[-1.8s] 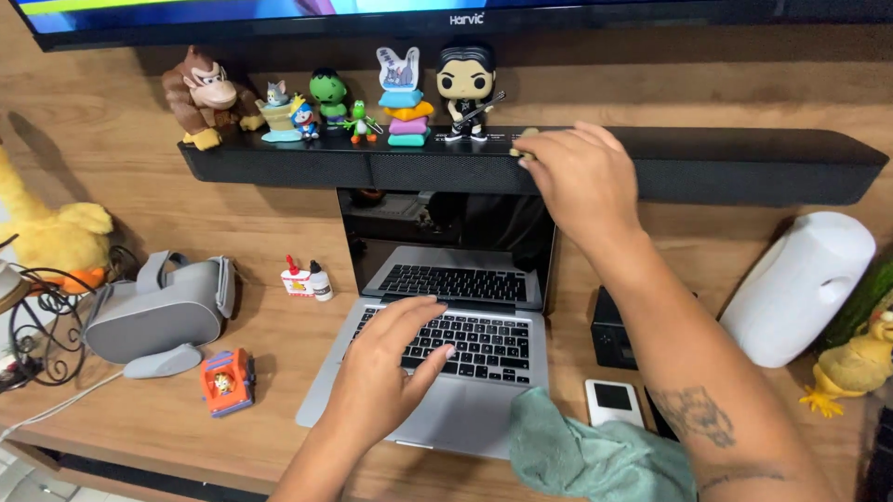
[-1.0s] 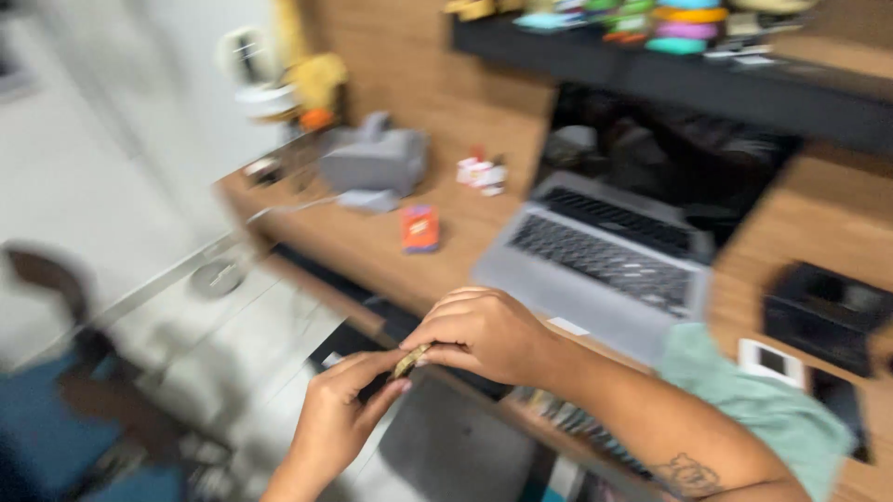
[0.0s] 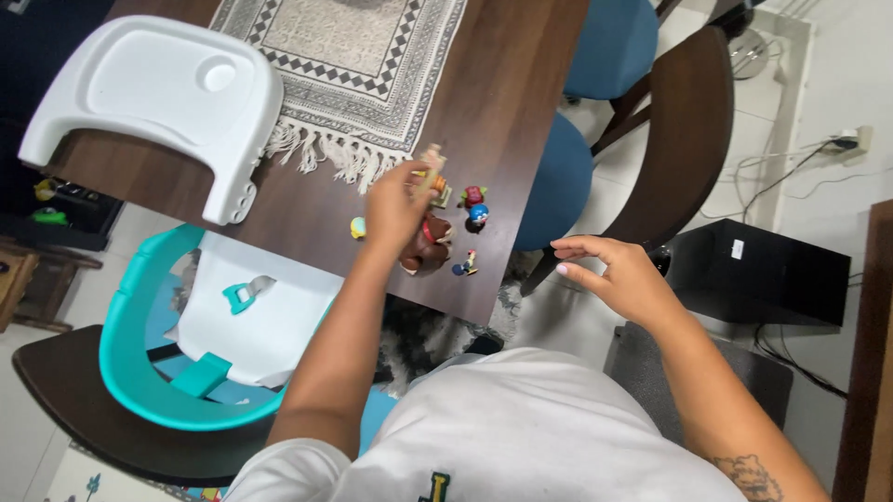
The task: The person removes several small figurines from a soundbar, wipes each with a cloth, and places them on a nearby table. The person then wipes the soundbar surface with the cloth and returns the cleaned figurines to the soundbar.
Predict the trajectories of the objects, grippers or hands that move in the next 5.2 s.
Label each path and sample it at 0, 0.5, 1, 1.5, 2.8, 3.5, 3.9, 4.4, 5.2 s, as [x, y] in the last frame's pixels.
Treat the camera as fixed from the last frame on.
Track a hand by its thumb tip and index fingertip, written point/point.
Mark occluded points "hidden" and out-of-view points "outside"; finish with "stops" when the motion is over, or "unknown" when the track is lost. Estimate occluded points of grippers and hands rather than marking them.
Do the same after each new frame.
flat beige figurine: [428, 169] [450, 215] hidden hidden hidden hidden hidden [451, 195] [451, 195]
black-haired Funko Pop guitarist: hidden hidden hidden hidden hidden hidden outside [585, 86] [465, 133]
left hand: [436, 194]/[428, 169] [433, 209]/[447, 209] [528, 187]/[535, 182] outside unknown
right hand: [561, 270]/[554, 247] [568, 273]/[561, 253] [639, 290]/[632, 266] outside unknown

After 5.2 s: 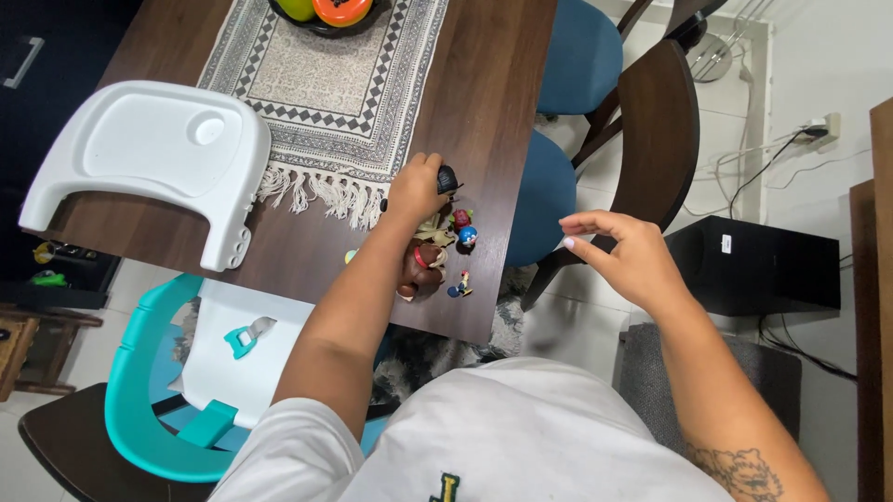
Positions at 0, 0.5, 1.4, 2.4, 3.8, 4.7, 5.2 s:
bunny on stacked colorful pillows figurine: hidden hidden hidden hidden outside [361, 208] [379, 211]
left hand: [442, 200]/[438, 167] [456, 191]/[454, 148] outside unknown
right hand: [569, 243]/[564, 221] [598, 252]/[591, 232] outside unknown

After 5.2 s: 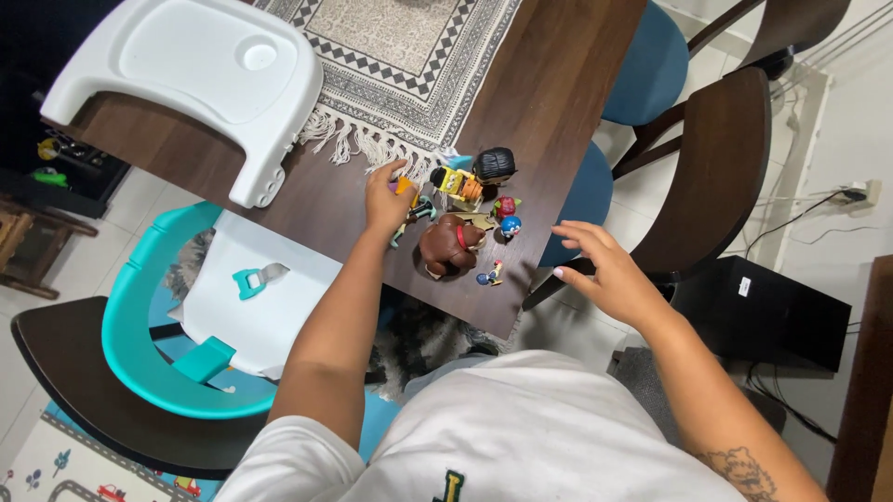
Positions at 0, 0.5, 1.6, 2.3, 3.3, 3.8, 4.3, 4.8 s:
green Yoshi figurine: hidden hidden hidden hidden outside [510, 248] [464, 187] [416, 254]
left hand: [413, 191]/[404, 165] [547, 142]/[551, 112] unknown
right hand: [557, 273]/[555, 232] [623, 282]/[629, 243] unknown

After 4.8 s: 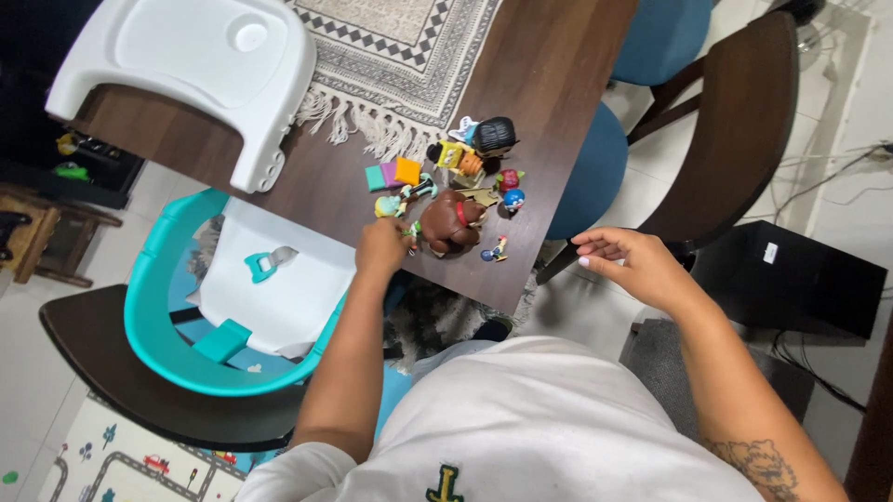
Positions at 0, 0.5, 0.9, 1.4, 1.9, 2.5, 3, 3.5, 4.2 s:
green Yoshi figurine: [412, 236] hidden hidden hidden hidden hidden hidden [418, 215] [418, 215]
green Hulk figurine: hidden hidden hidden hidden hidden hidden hidden outside [559, 134]
left hand: [409, 240]/[407, 232] [429, 204]/[422, 190] [718, 226]/[720, 216] outside unknown
right hand: [582, 261]/[575, 241] [587, 248]/[580, 226] [792, 302]/[793, 277] outside unknown

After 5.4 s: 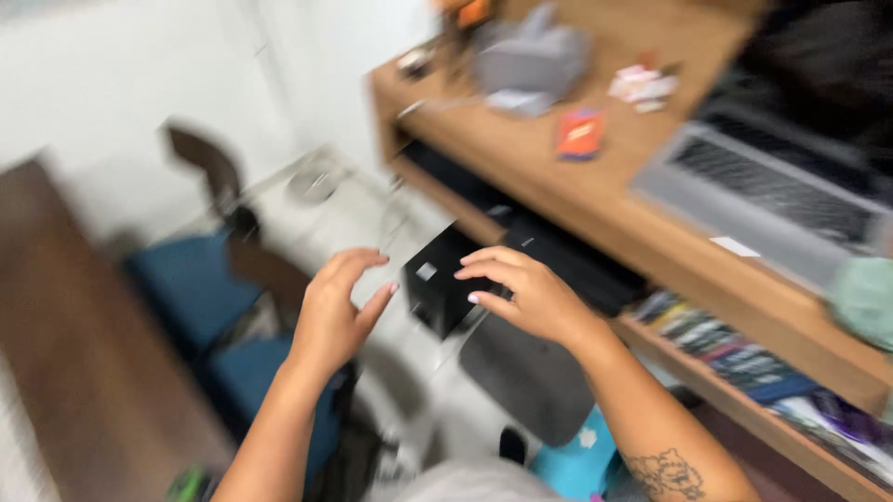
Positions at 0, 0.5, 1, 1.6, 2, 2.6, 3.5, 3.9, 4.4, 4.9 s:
small blue Doraemon figurine with yellow hat: outside outside outside outside [535, 181] [249, 452] outside outside stops
left hand: [389, 287]/[387, 260] [681, 157]/[691, 130] [724, 108]/[735, 84] [689, 126]/[694, 103] [529, 213]/[518, 174] [278, 462]/[254, 439] outside outside [317, 356]/[314, 345] [605, 116]/[608, 107]
right hand: [474, 298]/[461, 280] [820, 47]/[834, 13] outside outside [526, 195]/[526, 171] [272, 444]/[253, 426] outside outside [418, 269]/[411, 259] [768, 1]/outside

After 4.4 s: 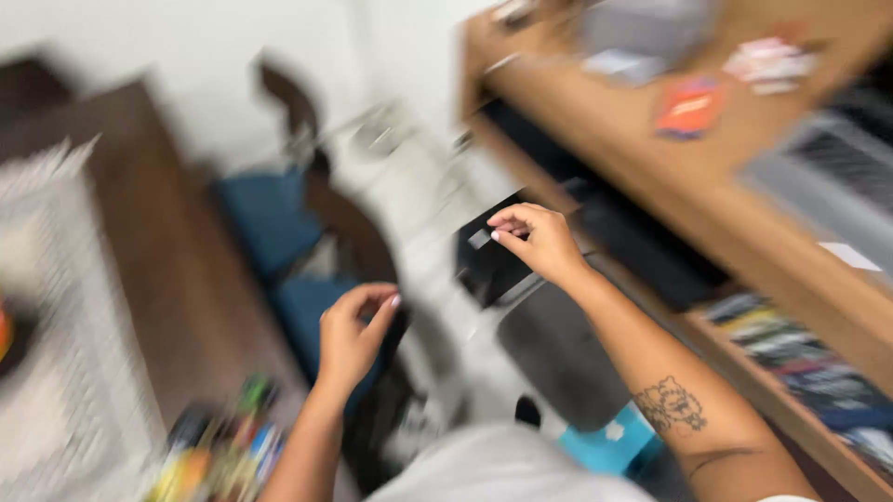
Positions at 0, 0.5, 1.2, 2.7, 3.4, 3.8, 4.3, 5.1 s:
gray cat in a bucket figurine: outside outside outside [421, 243] outside outside outside hidden
left hand: [396, 300]/[394, 290] [736, 98]/[741, 89] [859, 60]/[860, 54] [446, 244]/[415, 223] outside outside outside [424, 190]/[396, 154]
right hand: [498, 235]/[493, 224] outside outside [448, 292]/[412, 217] [263, 488]/[195, 454] outside [260, 494]/[212, 457] [529, 194]/[519, 135]

